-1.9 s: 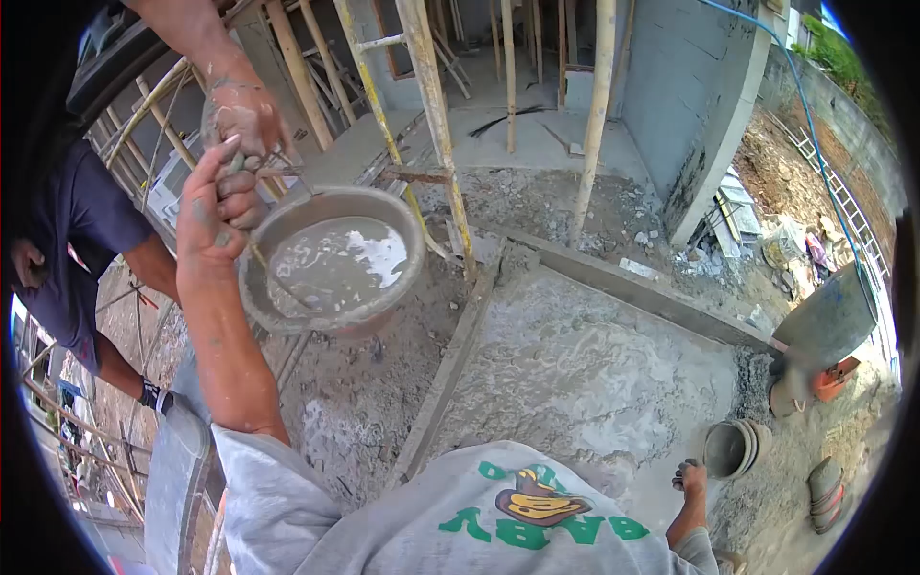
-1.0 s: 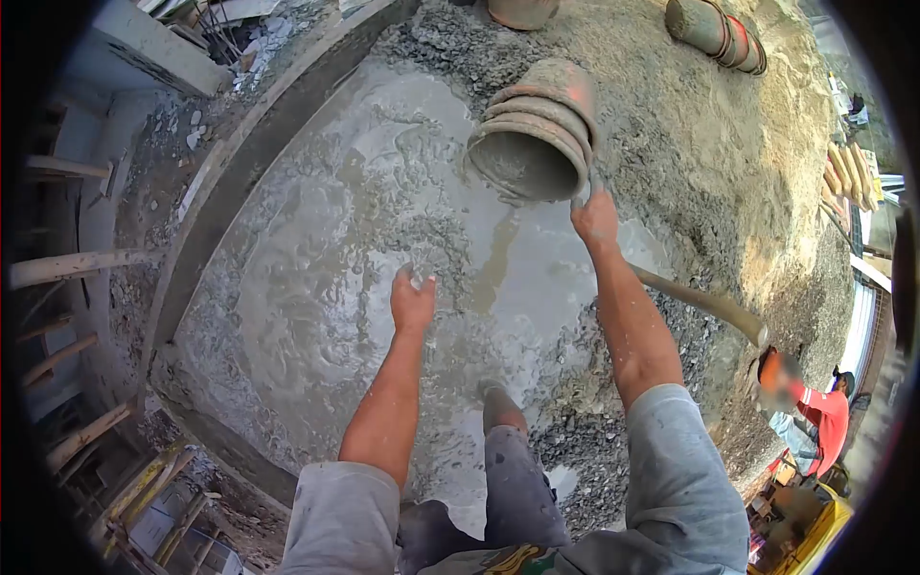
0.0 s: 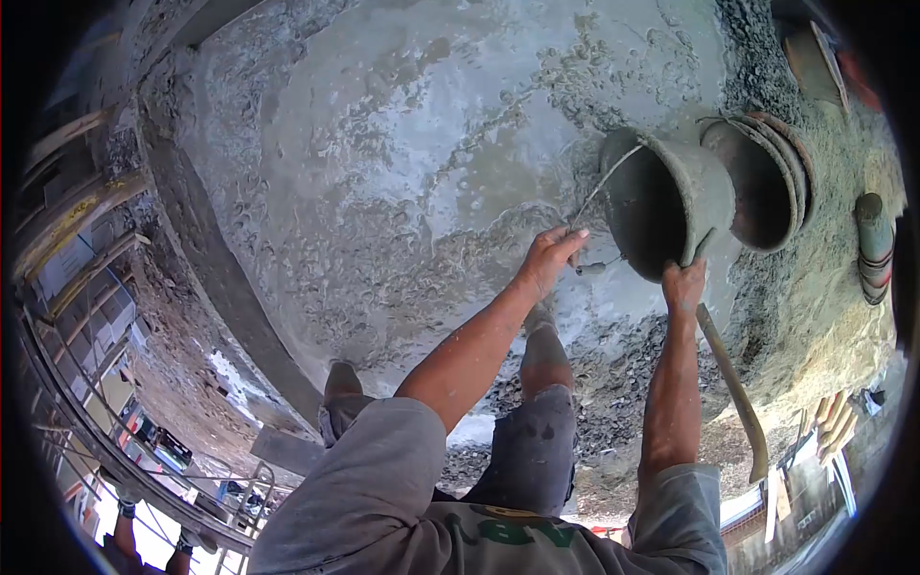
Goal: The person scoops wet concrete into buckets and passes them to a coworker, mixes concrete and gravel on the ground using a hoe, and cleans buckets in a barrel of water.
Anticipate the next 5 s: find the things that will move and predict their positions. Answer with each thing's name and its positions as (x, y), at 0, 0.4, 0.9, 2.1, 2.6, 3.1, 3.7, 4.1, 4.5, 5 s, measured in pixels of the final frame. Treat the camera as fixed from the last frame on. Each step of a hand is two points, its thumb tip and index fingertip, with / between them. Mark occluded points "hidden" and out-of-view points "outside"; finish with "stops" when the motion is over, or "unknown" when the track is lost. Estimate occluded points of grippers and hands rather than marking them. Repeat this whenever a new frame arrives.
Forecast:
grey cement-coated bucket: (666, 204) (466, 222) (338, 300) (185, 437) hidden hidden hidden hidden hidden hidden
grey bucket with orange patches: (750, 181) (750, 181) (750, 181) (750, 181) (750, 181) (750, 181) (740, 179) (732, 184) (652, 235) (389, 103)
grey cement-coated bucket: (783, 165) (783, 165) (783, 165) (783, 165) (783, 165) (783, 165) (783, 165) (794, 188) (749, 205) (690, 228)
left hand: (584, 232)/(584, 243) (414, 316)/(409, 332) (308, 378)/(319, 377) (138, 490)/(157, 493) unknown
right hand: (677, 263)/(704, 243) (501, 292)/(510, 270) (368, 350)/(385, 336) (212, 447)/(217, 431) unknown

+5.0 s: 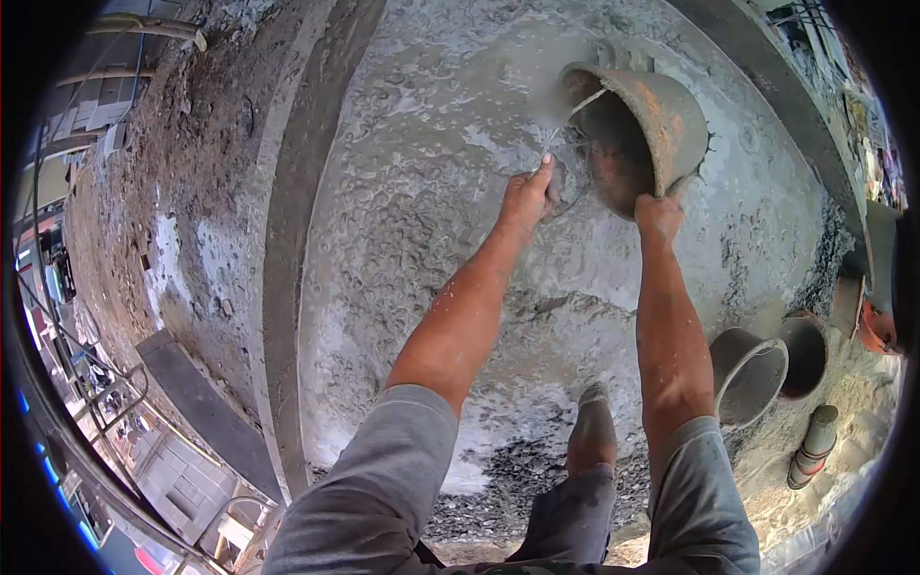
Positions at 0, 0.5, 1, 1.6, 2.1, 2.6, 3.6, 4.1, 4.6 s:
grey bucket with orange patches: (635, 139) (399, 217) (394, 309) (350, 334) hidden hidden hidden hidden hidden
grey cement-coated bucket: (747, 377) (747, 377) (747, 377) (747, 377) (747, 377) (747, 377) (746, 381) (767, 366) (595, 185)
left hand: (553, 156)/(555, 197) (381, 344)/(388, 370) (413, 365)/(418, 358) (290, 401)/(314, 398) unknown
right hand: (650, 200)/(676, 185) (458, 283)/(461, 243) (474, 315)/(478, 316) (476, 352)/(486, 335) unknown

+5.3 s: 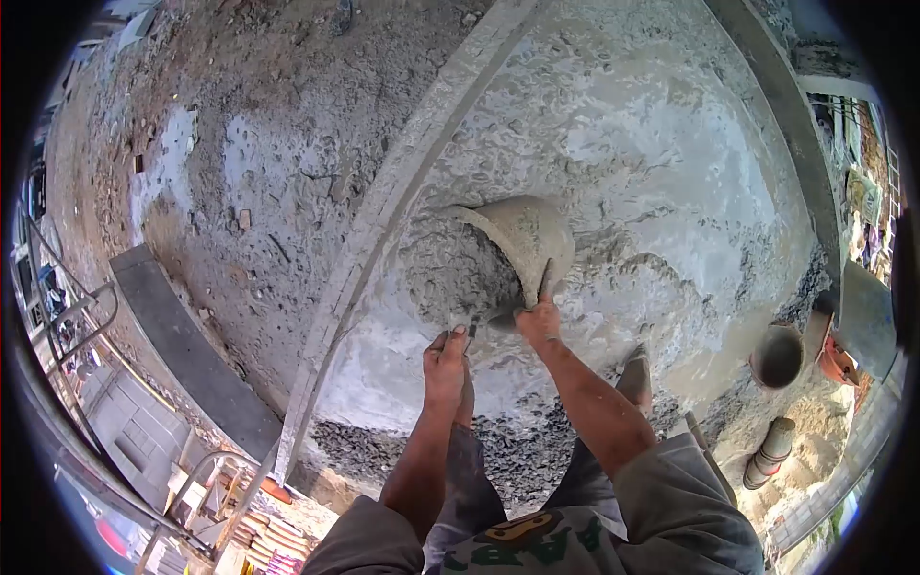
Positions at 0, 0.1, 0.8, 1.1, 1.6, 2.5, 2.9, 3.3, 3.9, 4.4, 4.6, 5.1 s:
grey cement-coated bucket: (510, 256) (504, 254) (547, 243) (614, 399) hidden hidden hidden hidden hidden hidden hidden hidden
cement-crusted orange bucket: (778, 356) (778, 356) (778, 356) (778, 356) (778, 356) (778, 356) (777, 357) (764, 371) (736, 152) (616, 91) (602, 107) (528, 270)
left hand: (465, 328)/(469, 344) (468, 327)/(472, 342) (558, 282)/(553, 295) (640, 432)/(562, 406) unknown
right hand: (523, 306)/(536, 292) (521, 299)/(531, 288) (599, 278)/(593, 278) (658, 332)/(642, 333) unknown

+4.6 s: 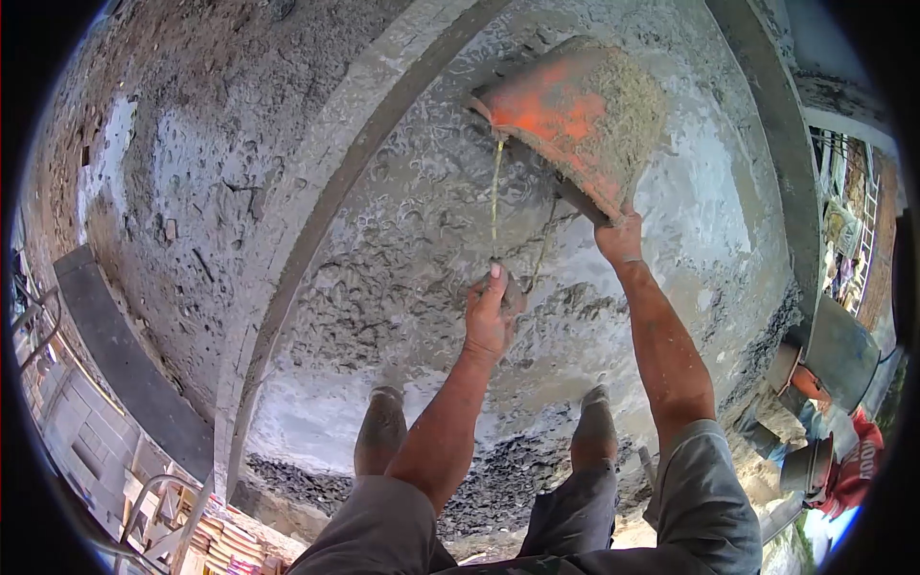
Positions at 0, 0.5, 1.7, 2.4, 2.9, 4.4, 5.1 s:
cement-crusted orange bucket: (578, 122) (466, 316) hidden hidden hidden hidden hidden
wooden-handled hoe: (648, 467) (648, 467) (648, 467) (648, 467) (648, 467) (579, 336) (411, 516)
left hand: (486, 264)/(497, 296) (436, 458)/(453, 478) unknown
right hand: (594, 214)/(597, 192) (510, 382)/(510, 353) unknown

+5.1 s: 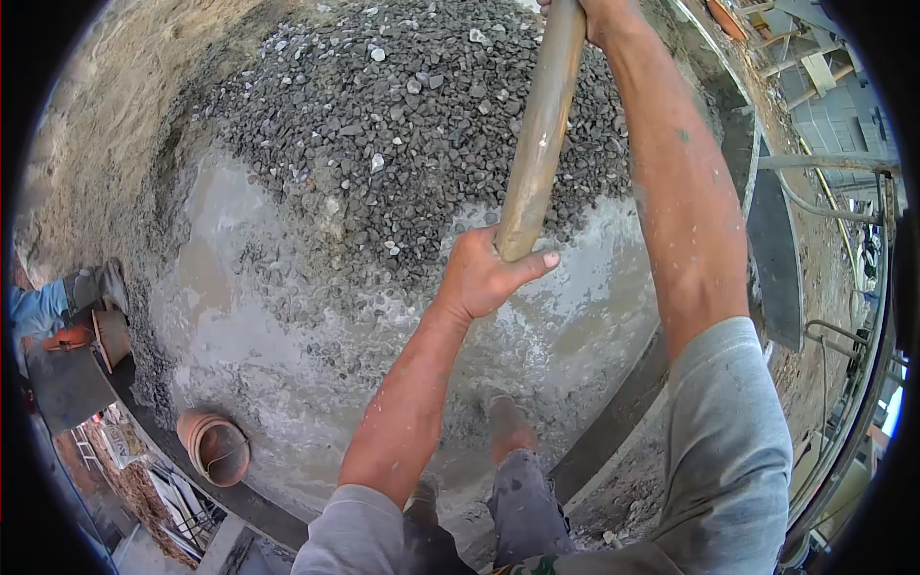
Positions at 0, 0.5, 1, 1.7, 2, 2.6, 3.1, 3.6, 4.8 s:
wooden-handled hoe: (546, 115) (469, 365) (434, 258) (399, 425) (364, 499) (370, 244) (376, 482) (580, 197) (644, 270)
left hand: (550, 284)/(523, 287) (453, 500)/(439, 505) (451, 487)/(438, 475) (405, 536)/(394, 534) outside (385, 371)/(393, 385) outside (517, 354)/(496, 343) (514, 453)/(500, 433)
right hand: outside/(550, 1) (467, 334)/(468, 334) (376, 287)/(393, 280) (395, 396)/(399, 396) (382, 491)/(387, 490) (325, 210)/(336, 208) (392, 454)/(396, 453) (570, 98)/(575, 105) (610, 265)/(614, 267)

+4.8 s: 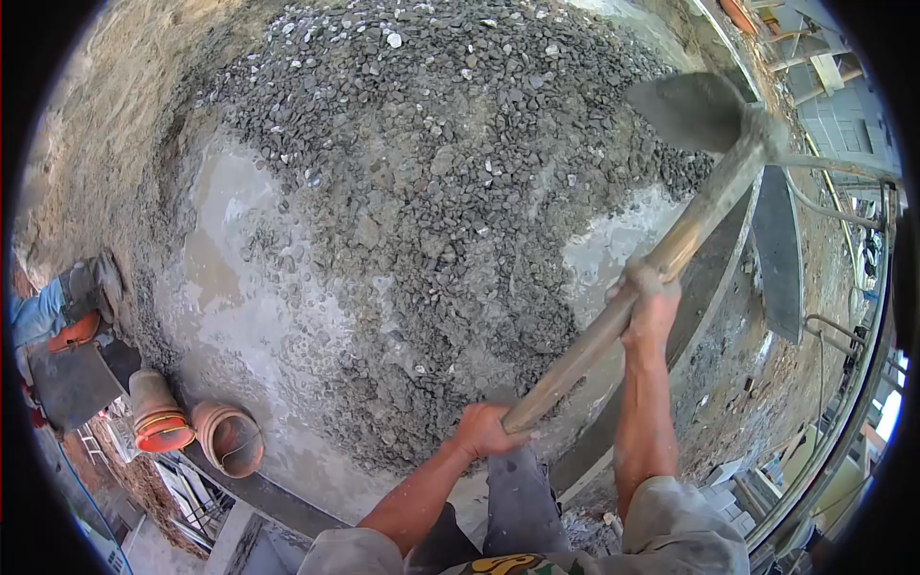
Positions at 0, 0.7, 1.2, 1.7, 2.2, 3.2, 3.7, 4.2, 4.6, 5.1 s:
wooden-handled hoe: (661, 266) (494, 328) (464, 512) (405, 454) (382, 535) (510, 54) (372, 206) (355, 439) (361, 481) (286, 149)
left hand: (533, 436)/(518, 417) (504, 462)/(482, 474) outside/(396, 557) (399, 551)/(398, 550) outside (421, 412)/(415, 385) (364, 329)/(376, 349) (366, 540)/(371, 544) outside (304, 243)/(318, 255)
right hand: (631, 261)/(634, 262) (487, 286)/(493, 291) (456, 498)/(465, 485) (407, 419)/(416, 416) (368, 533)/(375, 526) (398, 68)/(434, 68) (375, 165)/(386, 167) (355, 409)/(365, 403) (346, 492)/(352, 491) (276, 98)/(288, 94)

